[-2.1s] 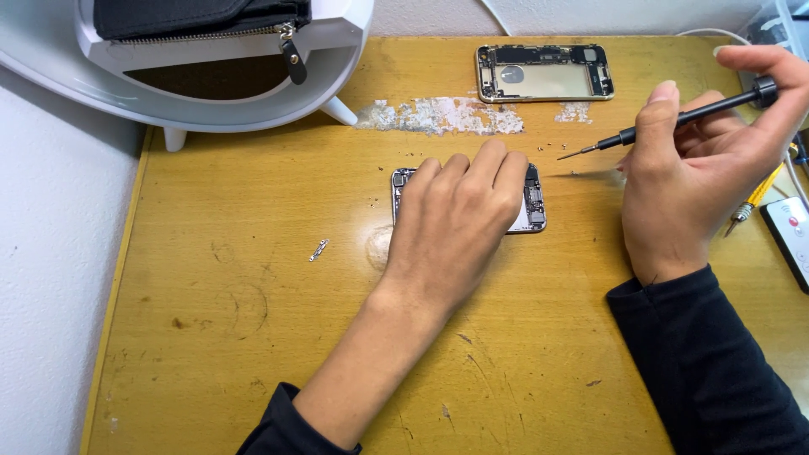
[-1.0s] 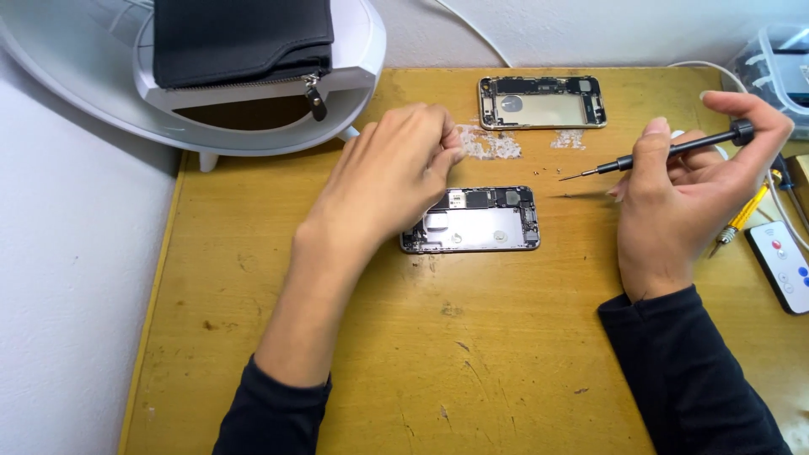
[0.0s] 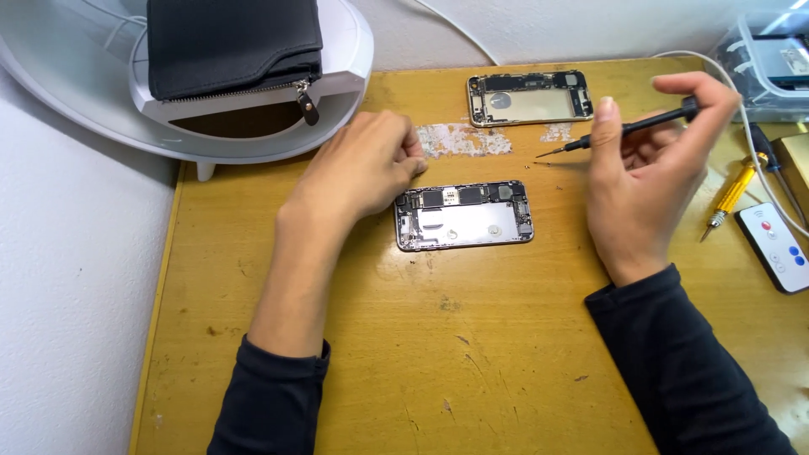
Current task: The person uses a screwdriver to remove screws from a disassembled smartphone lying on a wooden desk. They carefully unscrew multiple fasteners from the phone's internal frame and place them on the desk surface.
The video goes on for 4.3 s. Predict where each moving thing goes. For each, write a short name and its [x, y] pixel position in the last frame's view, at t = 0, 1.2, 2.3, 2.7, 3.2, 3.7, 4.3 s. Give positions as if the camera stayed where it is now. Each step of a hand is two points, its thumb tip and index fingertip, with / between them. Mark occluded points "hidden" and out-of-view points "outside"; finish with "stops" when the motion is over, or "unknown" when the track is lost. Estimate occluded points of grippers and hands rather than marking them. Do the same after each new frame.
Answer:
black precision screwdriver: [619, 130] [591, 134] [602, 180] [603, 180] [602, 185] stops
left hand: [418, 165]/[408, 174] [479, 143]/[476, 146] [500, 200]/[491, 201] [499, 199]/[491, 202] [502, 205]/[494, 208] stops
right hand: [606, 98]/[660, 94] [571, 114]/[634, 117] [612, 147]/[657, 144] [608, 148]/[654, 143] [601, 157]/[648, 148] stops

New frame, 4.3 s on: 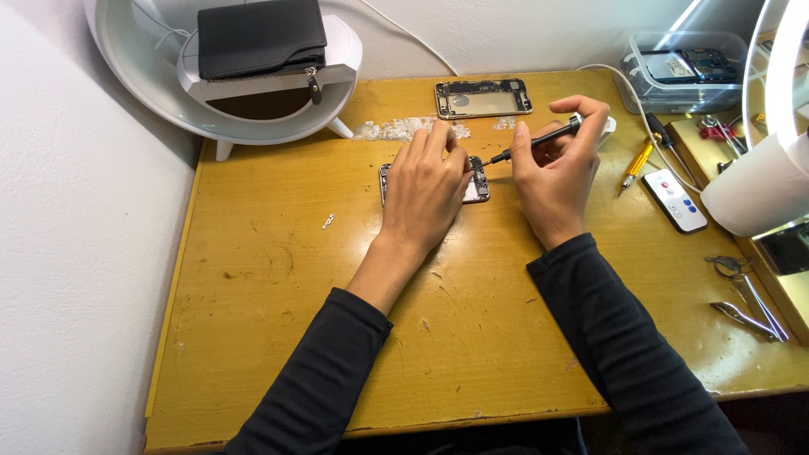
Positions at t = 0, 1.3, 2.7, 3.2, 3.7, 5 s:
right hand: [524, 126]/[555, 108] [521, 123]/[553, 108] [536, 124]/[562, 118] [536, 135]/[552, 126] [533, 135]/[546, 126] [529, 126]/[559, 125]

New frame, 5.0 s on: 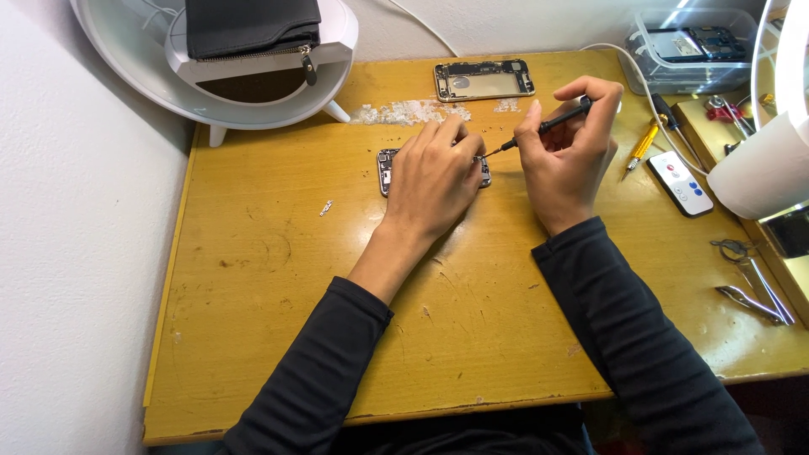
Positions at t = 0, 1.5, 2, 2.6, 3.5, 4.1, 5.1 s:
black precision screwdriver: [537, 130] [529, 127] [524, 114] [523, 116] [521, 123] [520, 123] [513, 124]
left hand: [466, 159]/[467, 160] [478, 160]/[466, 159] [486, 160]/[479, 159] [486, 160]/[481, 158] [465, 160]/[476, 160] stops
right hand: [532, 105]/[563, 104] [511, 104]/[548, 89] [505, 108]/[549, 57] [507, 109]/[544, 62] [512, 112]/[538, 62] [510, 113]/[535, 65] [506, 122]/[521, 68]

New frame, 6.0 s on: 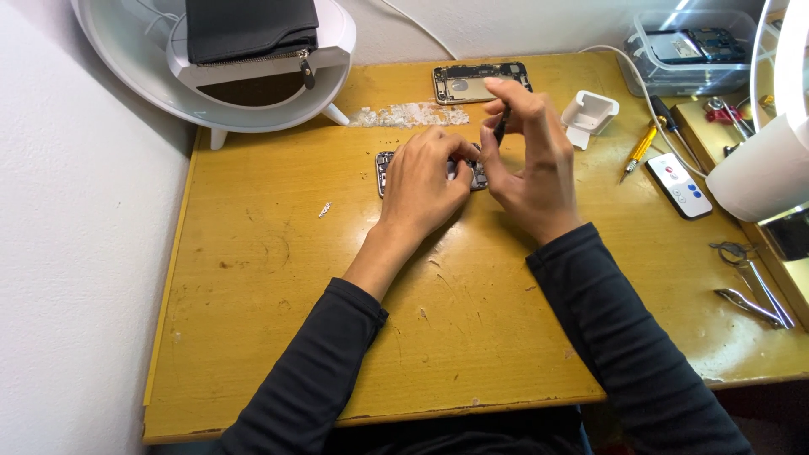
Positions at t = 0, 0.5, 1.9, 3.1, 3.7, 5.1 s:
black precision screwdriver: [499, 131] [503, 129] [505, 95] [514, 120] [512, 121] [511, 126]
left hand: [461, 163]/[474, 161] [463, 162]/[474, 160] [448, 157]/[456, 147] [462, 150]/[451, 148] stops
right hand: [486, 126]/[495, 84] [484, 123]/[498, 82] [486, 93]/[511, 57] [501, 117]/[536, 77] [499, 117]/[534, 79] [493, 125]/[518, 83]

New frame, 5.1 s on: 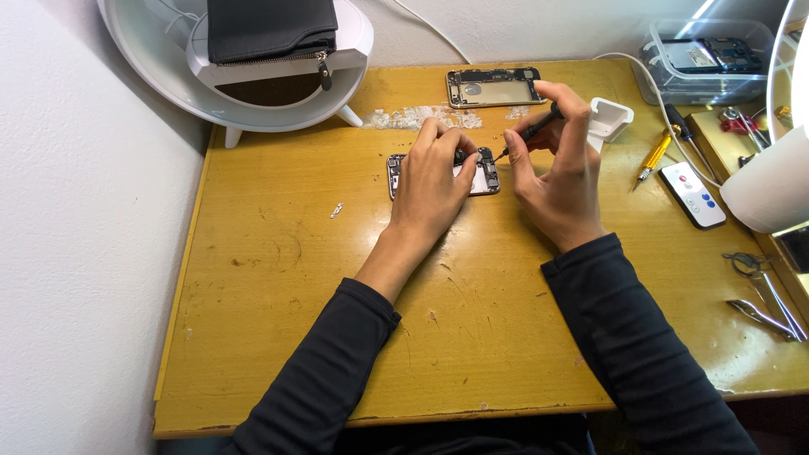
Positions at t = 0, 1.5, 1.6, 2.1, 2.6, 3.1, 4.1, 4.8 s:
black precision screwdriver: [528, 133] [520, 122] [516, 124] [527, 108] [515, 104] [533, 118] stops
right hand: [509, 131]/[538, 90] [510, 121]/[517, 82] [491, 118]/[511, 82] [507, 103]/[546, 74] [499, 100]/[526, 79] [523, 102]/[562, 81] [520, 106]/[555, 84] [518, 107]/[554, 85]

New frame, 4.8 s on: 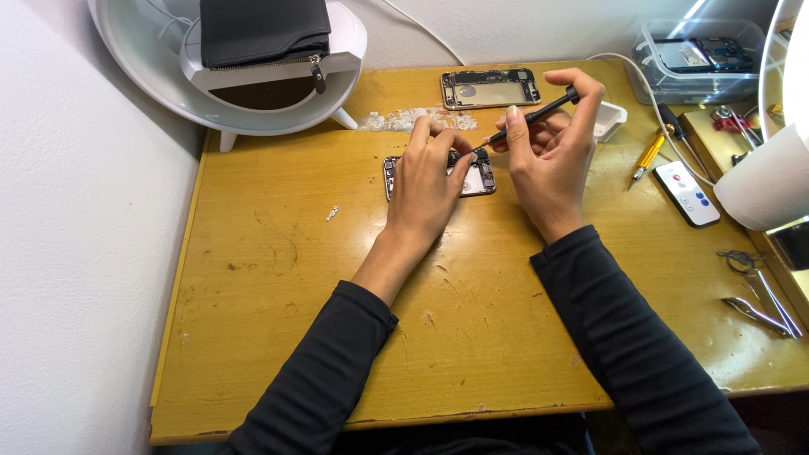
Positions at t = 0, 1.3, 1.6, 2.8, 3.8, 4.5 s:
black precision screwdriver: [526, 121] [527, 139] [525, 140] [552, 116] [537, 114] [541, 122]
right hand: [511, 108]/[546, 86] [513, 131]/[539, 94] [509, 131]/[533, 95] [530, 107]/[585, 63] [524, 107]/[558, 72] [526, 110]/[571, 78]

